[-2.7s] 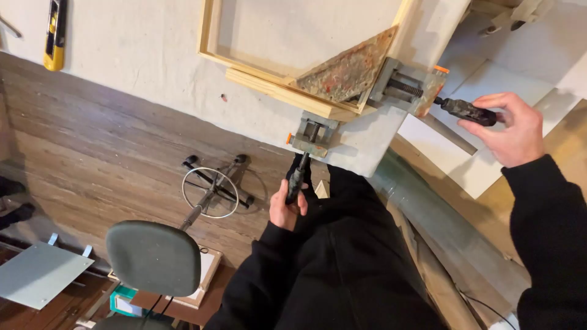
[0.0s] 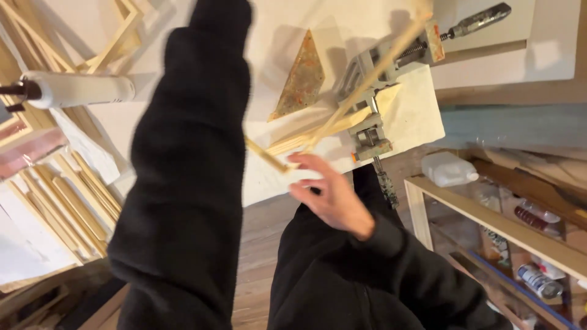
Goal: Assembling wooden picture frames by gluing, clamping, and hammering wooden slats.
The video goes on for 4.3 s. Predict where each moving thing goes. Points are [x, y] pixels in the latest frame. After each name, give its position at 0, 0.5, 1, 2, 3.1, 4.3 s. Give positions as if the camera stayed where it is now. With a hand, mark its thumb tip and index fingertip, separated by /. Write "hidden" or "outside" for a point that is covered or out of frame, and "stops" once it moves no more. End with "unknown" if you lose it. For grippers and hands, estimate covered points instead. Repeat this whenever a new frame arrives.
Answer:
rectangular wooden frame: [316, 64] [299, 72] [295, 73] [287, 74] [288, 76] [281, 78]
paint-stained triangular plate: [301, 81] [301, 81] [301, 81] [352, 69] [342, 97] [335, 92]
mitred wooden spacer slat: [335, 124] [335, 124] [335, 124] [335, 124] [316, 136] [328, 128]
right hand: [292, 190]/[289, 160] [262, 173]/[254, 156] [294, 181]/[285, 173] [360, 22]/[358, 7] [364, 111]/[325, 91] [350, 107]/[338, 86]

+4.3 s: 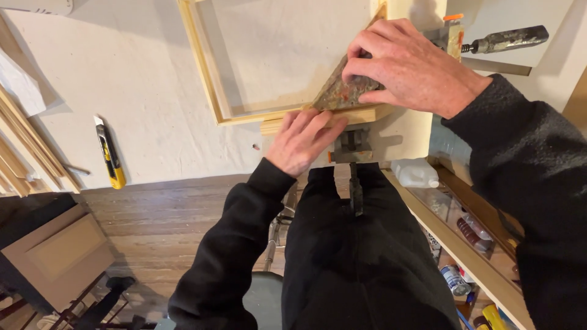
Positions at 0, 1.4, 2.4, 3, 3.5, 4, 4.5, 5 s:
paint-stained triangular plate: [349, 84] [353, 68] [357, 66] [359, 65] [368, 59] [358, 62] [359, 57] [364, 59]
mitred wooden spacer slat: [328, 120] [333, 118] [333, 115] [337, 117] [335, 121] [344, 112] [339, 106] [348, 110]
left hand: [319, 137]/[341, 116] [334, 131]/[344, 119] [335, 129]/[344, 117] [340, 129]/[347, 117] [378, 131]/[388, 101] [377, 121]/[388, 89] [378, 117]/[386, 88] [381, 122]/[392, 90]
right hand: [361, 106]/[355, 78] [362, 197]/[351, 194] [358, 196]/[345, 200] [367, 195]/[348, 194] outside outside [502, 63]/[513, 19] [514, 43]/[506, 33]

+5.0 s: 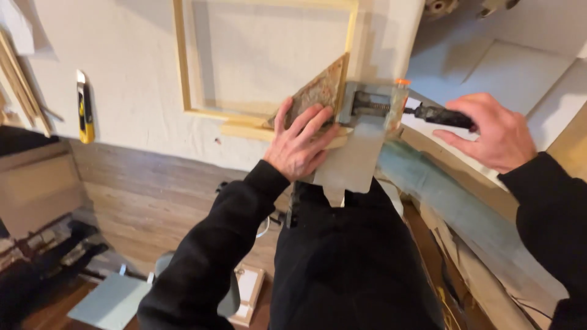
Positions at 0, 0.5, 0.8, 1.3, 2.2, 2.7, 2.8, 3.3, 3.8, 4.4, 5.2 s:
paint-stained triangular plate: [321, 92] [324, 90] [325, 91] [325, 90] [319, 92] [317, 90] [318, 86] [347, 85] [324, 81] [308, 103] [308, 103]
mitred wooden spacer slat: [280, 135] [279, 134] [281, 135] [282, 137] [284, 140] [281, 142] [279, 142] [322, 150] [322, 150] [296, 148] [300, 149]
black clamp screw handle: [293, 209] [293, 209] [293, 209] [293, 209] [293, 209] [293, 209] [293, 209] [306, 210] [316, 225] stops
black clamp screw handle: [447, 116] [443, 117] [450, 115] [448, 112] [445, 112] [438, 106] [437, 106] [458, 115] hidden hidden hidden
left hand: [323, 152]/[335, 127] [326, 150]/[337, 125] [326, 149]/[337, 124] [328, 150]/[338, 125] [327, 149]/[336, 126] [326, 148]/[336, 126] [325, 147]/[336, 123] [332, 149]/[347, 121] [320, 139]/[332, 114] [248, 129]/[259, 121] [250, 135]/[260, 129]
right hand: [450, 116]/[448, 104] [440, 132]/[447, 111] [459, 97]/[452, 121] [451, 111]/[450, 101] [445, 111]/[440, 117] [431, 108]/[448, 119] [431, 110]/[450, 119] [323, 206]/[295, 207] [283, 198]/[322, 191] [287, 161]/[331, 144] [293, 168]/[323, 149]

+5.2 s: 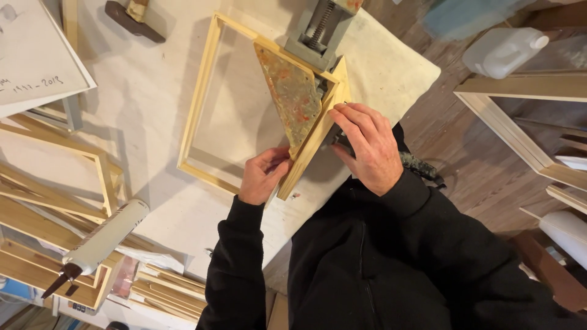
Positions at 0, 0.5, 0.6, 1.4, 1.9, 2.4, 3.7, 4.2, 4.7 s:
rectangular wooden frame: [254, 115] [254, 115] [254, 115] [253, 111] [253, 114] [254, 117] [257, 127] stops
left hand: [288, 161]/[291, 148] [288, 162]/[289, 149] [288, 162]/[289, 149] [288, 162]/[289, 148] [289, 153]/[284, 136] [333, 136]/[339, 91] [331, 138]/[337, 97] stops
right hand: [337, 150]/[333, 111] [337, 149]/[339, 109] [337, 133]/[351, 93] [340, 84]/[353, 78] [343, 83]/[350, 83] [348, 80]/[351, 82] [360, 80]/[360, 77] [422, 165]/[428, 149] [412, 157]/[399, 169]

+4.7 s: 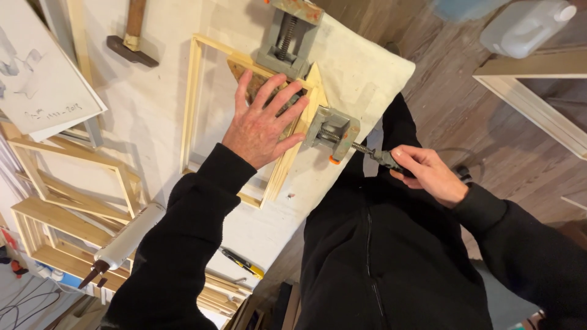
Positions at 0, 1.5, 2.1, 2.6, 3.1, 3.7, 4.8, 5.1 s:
paint-stained triangular plate: [262, 92] [274, 123] stops
black clamp screw handle: [398, 163] [368, 179] hidden hidden outside stops
small stack of metal V-nails: [291, 194] [291, 194] [291, 194] [289, 191] [298, 248] [318, 256] [324, 264] [327, 267]
left hand: [304, 140]/[304, 100] [290, 112]/[253, 75] [322, 216]/[306, 193] [288, 201]/[283, 201] [295, 260]/[291, 256] [311, 268]/[313, 259] [313, 285]/[317, 276] [313, 289]/[317, 278]
right hand: [396, 153]/[386, 166] [373, 182]/[371, 152] [331, 300]/[298, 255] [332, 233]/[327, 228] [294, 263]/[283, 263] [311, 274]/[297, 274] [326, 278]/[311, 276] [328, 277]/[314, 276]

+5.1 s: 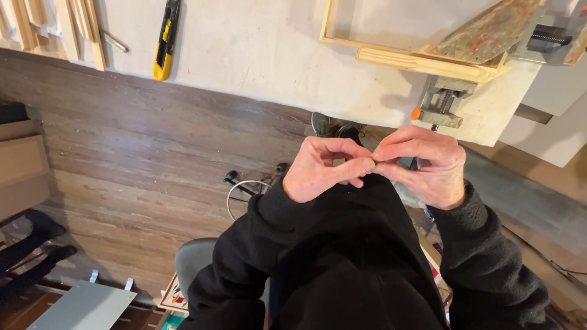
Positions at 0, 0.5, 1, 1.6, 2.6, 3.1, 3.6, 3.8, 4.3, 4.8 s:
small stack of metal V-nails: [373, 161] [377, 158] [373, 157] [373, 147] [384, 149] [375, 147] [375, 146] [371, 150] [344, 119] [338, 82]
single metal V-nail: hidden hidden hidden hidden hidden hidden [378, 151] [375, 152] [385, 142] [414, 137]
left hand: [366, 161]/[372, 159] [371, 161]/[374, 159] [364, 157]/[369, 156] [365, 151]/[370, 153] [373, 153]/[379, 150] [367, 148]/[371, 152] [367, 145]/[372, 154] [365, 145]/[370, 153] [343, 119]/[345, 122] [334, 89]/[333, 84]
right hand: [377, 168]/[382, 153] [378, 170]/[384, 154] [381, 168]/[382, 151] [385, 157]/[382, 143] [386, 157]/[390, 143] [385, 156]/[385, 142] [389, 157]/[384, 141] [393, 157]/[383, 143] [393, 152]/[388, 142] [425, 139]/[417, 142]

